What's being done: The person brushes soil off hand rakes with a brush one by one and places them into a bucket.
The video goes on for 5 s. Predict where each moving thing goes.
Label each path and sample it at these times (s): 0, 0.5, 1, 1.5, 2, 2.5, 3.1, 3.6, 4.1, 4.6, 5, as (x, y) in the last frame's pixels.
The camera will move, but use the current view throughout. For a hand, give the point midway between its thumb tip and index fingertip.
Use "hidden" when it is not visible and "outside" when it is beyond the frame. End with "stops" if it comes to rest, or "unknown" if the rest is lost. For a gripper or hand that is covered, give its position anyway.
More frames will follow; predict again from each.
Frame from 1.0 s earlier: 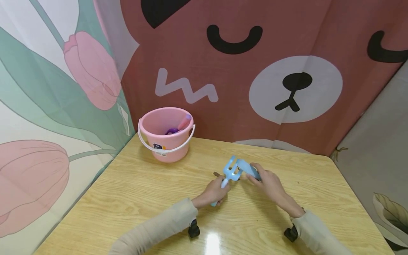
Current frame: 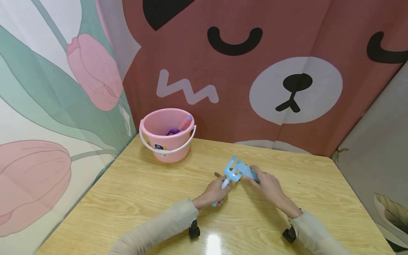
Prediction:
blue cleaning brush: (254, 175) (253, 174) (258, 178) (258, 180) (257, 180) (255, 178) (243, 176) (255, 165) (242, 179) (249, 174) (249, 180)
right hand: (250, 174) (251, 174) (253, 177) (253, 178) (253, 179) (250, 176) (240, 173) (251, 164) (239, 176) (245, 172) (246, 177)

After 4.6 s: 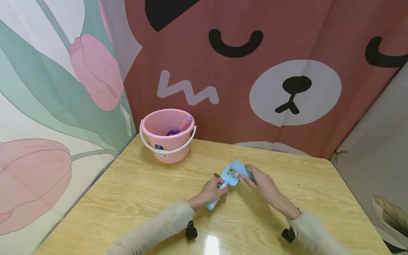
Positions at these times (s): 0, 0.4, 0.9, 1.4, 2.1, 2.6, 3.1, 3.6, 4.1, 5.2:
light blue toy hand rake: (223, 186) (224, 188) (218, 181) (214, 176) (207, 162) (190, 141) (177, 127) (169, 124) (170, 125) (171, 131)
blue cleaning brush: (249, 174) (249, 180) (258, 178) (257, 180) (258, 183) (257, 182) (257, 183) (255, 183) (257, 184) (259, 185)
left hand: (230, 191) (230, 192) (225, 183) (221, 176) (212, 161) (195, 141) (180, 127) (170, 124) (172, 124) (169, 127)
right hand: (245, 172) (246, 178) (256, 176) (254, 178) (254, 181) (253, 180) (253, 180) (252, 181) (254, 181) (256, 183)

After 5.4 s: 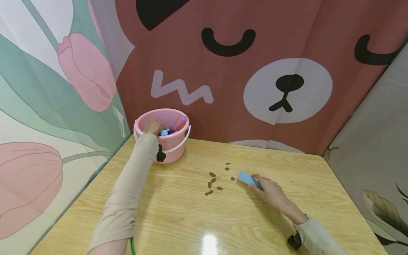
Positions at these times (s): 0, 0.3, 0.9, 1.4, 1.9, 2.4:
left hand: (163, 129) (162, 130) (161, 125) (158, 121) (156, 121) (157, 124)

